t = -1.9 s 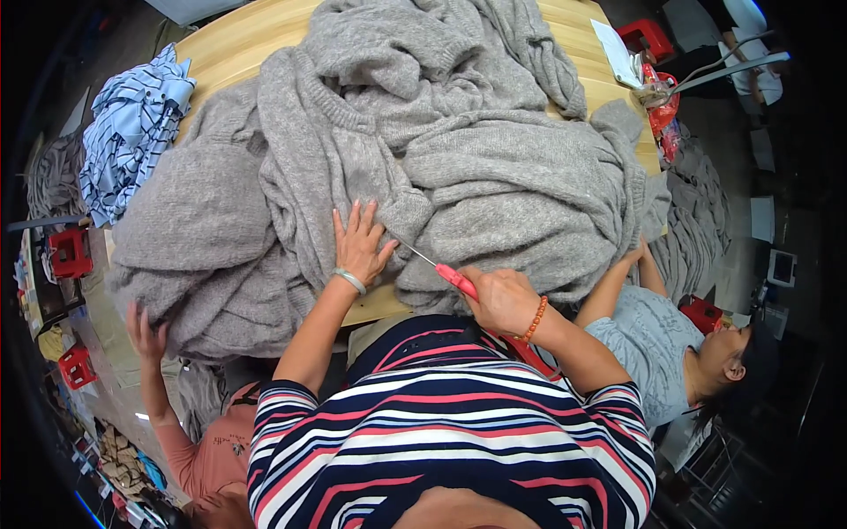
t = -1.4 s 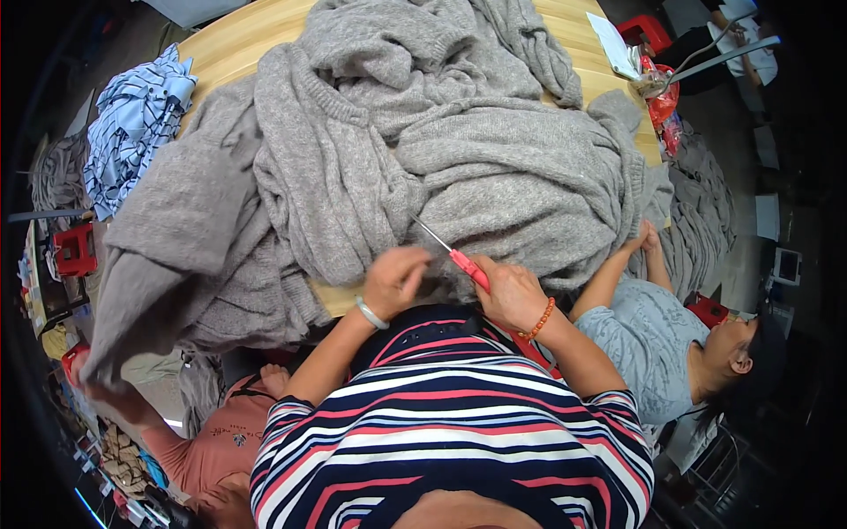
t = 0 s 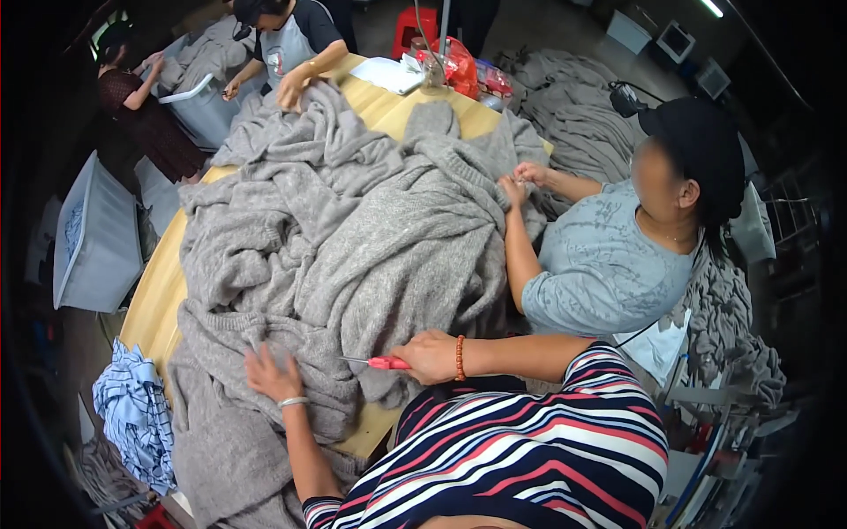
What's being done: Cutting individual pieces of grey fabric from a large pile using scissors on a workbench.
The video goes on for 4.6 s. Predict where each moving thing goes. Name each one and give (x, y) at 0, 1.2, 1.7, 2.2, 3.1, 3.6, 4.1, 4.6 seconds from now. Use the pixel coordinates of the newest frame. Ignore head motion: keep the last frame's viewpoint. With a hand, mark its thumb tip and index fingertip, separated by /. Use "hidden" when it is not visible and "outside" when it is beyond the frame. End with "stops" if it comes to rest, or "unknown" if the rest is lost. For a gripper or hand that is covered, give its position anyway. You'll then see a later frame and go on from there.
red-handled tool with long metal tip: (384, 362) (395, 357) (399, 353) (386, 349) (463, 339) (482, 322) (482, 330) (478, 321)
grey knit sweater: (271, 364) (291, 373) (289, 375) (238, 390) (476, 39) (441, 117) stops
grey knit buttoned cardigan: hidden (326, 153) (326, 153) (326, 153) (326, 153) (326, 153) (327, 140) (303, 175)
left hand: (288, 357)/(259, 346) (261, 346)/(216, 363) (239, 364)/(234, 362) (192, 424)/(191, 397) outside (377, 177)/(374, 178) (360, 187)/(357, 149) (287, 203)/(291, 196)
right hand: (408, 371)/(400, 360) (411, 362)/(402, 350) (414, 360)/(409, 349) (404, 357)/(393, 347) (472, 354)/(466, 341) (490, 337)/(479, 321) (484, 341)/(476, 326) (481, 332)/(473, 318)

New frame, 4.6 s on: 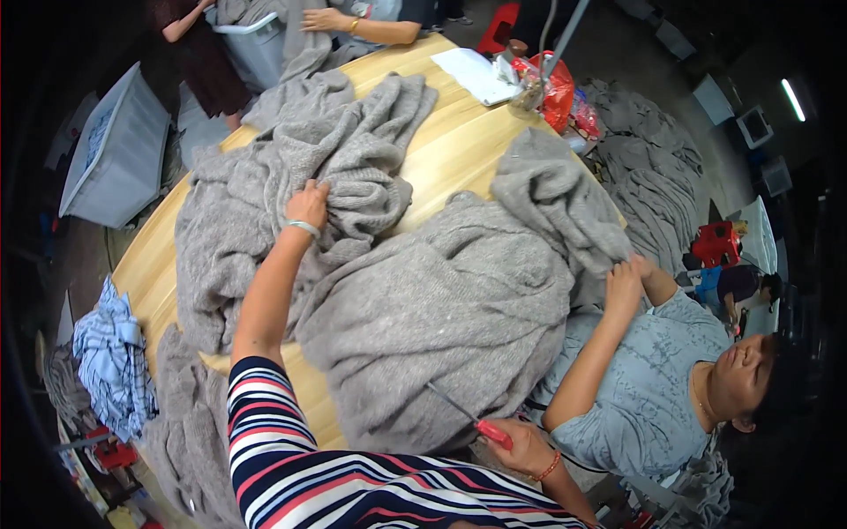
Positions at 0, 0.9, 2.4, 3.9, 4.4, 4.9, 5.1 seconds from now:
red-handled tool with long metal tip: (487, 428) (517, 420) (324, 398) (323, 345) (342, 334) stops
grey knit buttoned cardigan: (347, 165) (291, 261) (281, 270) (283, 260) (293, 247) stops
left hand: (319, 198)/(325, 190) (287, 345)/(273, 326) (271, 333)/(270, 319) (279, 303)/(280, 302) (303, 270)/(294, 264) (295, 280)/(300, 277) (301, 282)/(306, 279)
right hand: (485, 442)/(484, 423) (513, 438)/(515, 417) (339, 422)/(339, 406) (338, 368)/(345, 356) (353, 358)/(356, 340) (357, 350)/(362, 339) (358, 354)/(364, 340)

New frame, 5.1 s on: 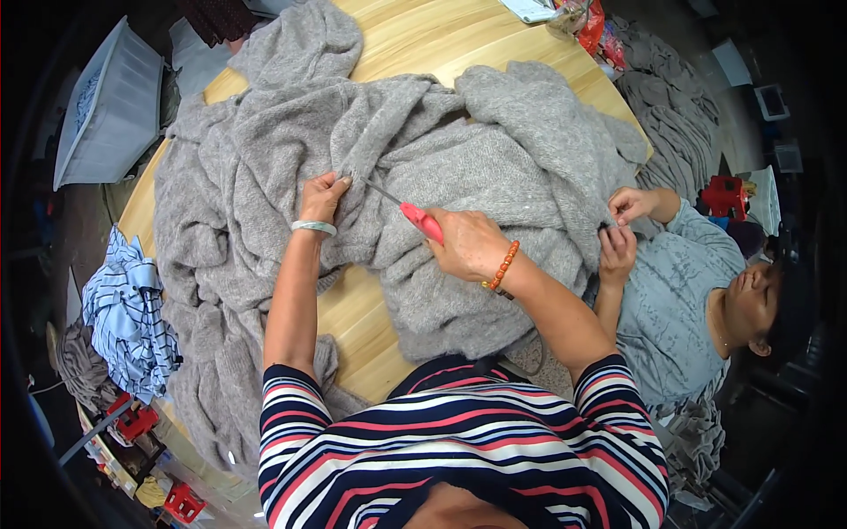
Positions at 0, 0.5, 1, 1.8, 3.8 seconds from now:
red-handled tool with long metal tip: (417, 217) (447, 206) (478, 167) (471, 226) (545, 241)
grey knit buttoned cardigan: (333, 148) (316, 176) (334, 191) (290, 196) (348, 175)
left hand: (350, 180)/(355, 177) (397, 195)/(400, 197) (391, 258)/(377, 234) (349, 258)/(349, 247) (425, 296)/(430, 268)
right hand: (434, 243)/(437, 230) (443, 239)/(465, 238) (465, 214)/(475, 223) (470, 270)/(466, 263) (548, 266)/(560, 254)

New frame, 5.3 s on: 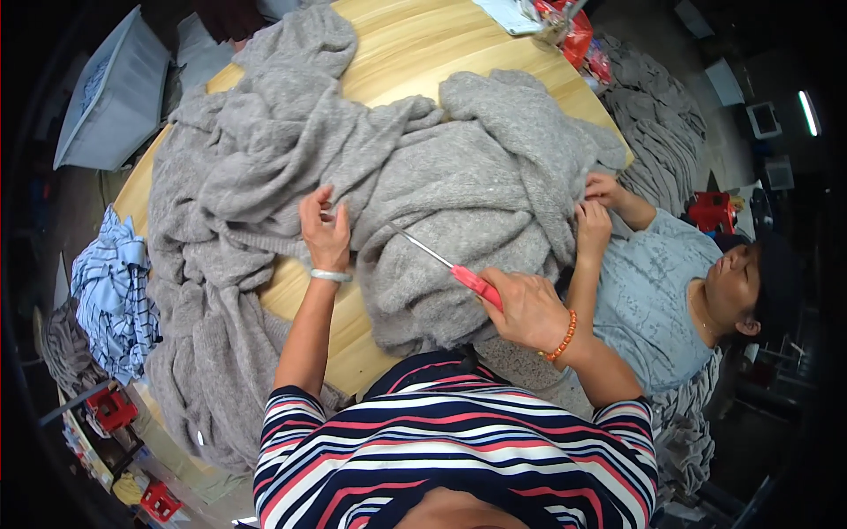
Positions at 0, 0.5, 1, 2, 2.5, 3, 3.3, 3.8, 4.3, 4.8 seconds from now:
red-handled tool with long metal tip: (470, 280) (457, 271) (409, 237) (362, 259) (360, 274) (382, 270) (405, 269) (383, 267) (418, 261) (438, 271)
grey knit buttoned cardigan: (304, 165) (299, 169) (312, 167) (296, 152) (286, 155) (299, 162) (306, 166) (300, 156) (310, 164) (307, 155)
left hand: (344, 208)/(334, 194) (281, 209)/(271, 209) (312, 189)/(311, 194) (284, 210)/(300, 224) (285, 217)/(302, 218) (297, 225)/(313, 223) (276, 236)/(255, 240) (297, 215)/(296, 225) (345, 270)/(305, 239) (244, 221)/(241, 216)
right hand: (483, 300)/(488, 283) (470, 290)/(469, 271) (427, 259)/(428, 242) (393, 276)/(396, 263) (386, 291)/(388, 279) (402, 300)/(408, 285) (420, 287)/(425, 273) (401, 285)/(404, 269) (428, 281)/(434, 267) (450, 292)/(456, 277)

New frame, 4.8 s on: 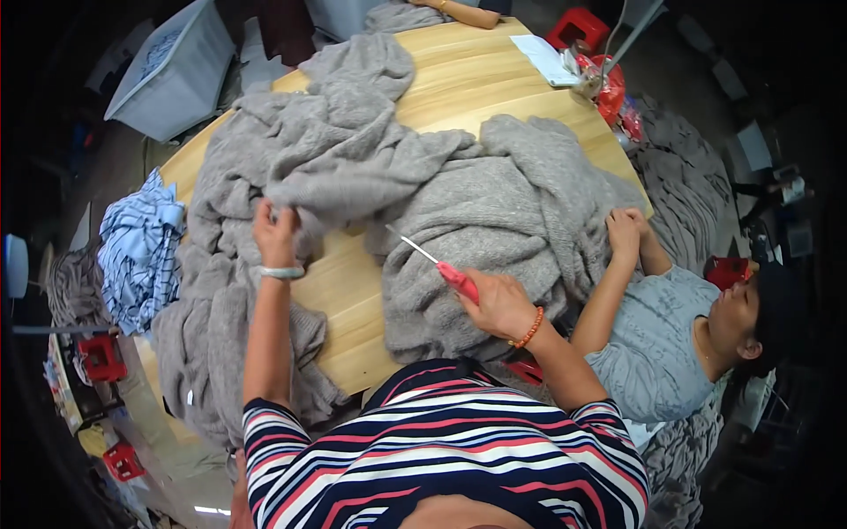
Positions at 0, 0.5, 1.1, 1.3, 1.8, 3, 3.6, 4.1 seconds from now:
red-handled tool with long metal tip: (453, 276) (450, 267) (434, 256) (442, 260) (456, 264) (444, 262) (433, 213) (420, 194)
grey knit buttoned cardigan: (351, 165) (138, 246) (301, 148) (301, 148) (301, 148) (316, 142) stops
right hand: (461, 296)/(467, 285) (459, 286)/(464, 274) (441, 275)/(449, 265) (445, 278)/(455, 269) (456, 281)/(464, 270) (447, 278)/(455, 268) (437, 233)/(445, 221) (430, 212)/(440, 200)

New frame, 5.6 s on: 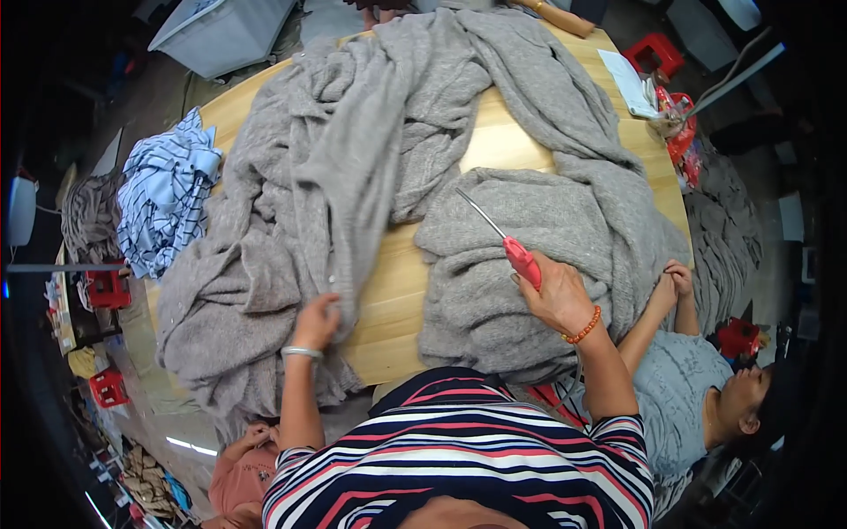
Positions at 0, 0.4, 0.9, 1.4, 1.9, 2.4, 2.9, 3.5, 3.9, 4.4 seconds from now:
red-handled tool with long metal tip: (519, 257) (509, 269) (488, 262) (488, 273) (498, 256) (480, 277) (503, 288) (503, 299) (504, 306) (513, 318)
grey knit buttoned cardigan: (355, 165) (363, 154) (381, 149) (388, 154) (401, 131) (390, 135) (351, 169) (365, 139) (367, 136) (371, 132)
left hand: (335, 311)/(334, 295) (330, 174)/(333, 176) (403, 214)/(405, 209) (419, 229)/(419, 221) (422, 165)/(419, 168) (390, 190)/(391, 185) (270, 226)/(271, 221) (375, 237)/(380, 206) (375, 247)/(373, 227) (360, 232)/(353, 220)
right hand: (520, 278)/(528, 267) (511, 291)/(520, 278) (498, 286)/(510, 275) (497, 295)/(507, 285) (503, 277)/(512, 268) (489, 299)/(500, 289) (509, 310)/(519, 303) (507, 318)/(519, 308) (507, 328)/(518, 315) (514, 341)/(524, 330)

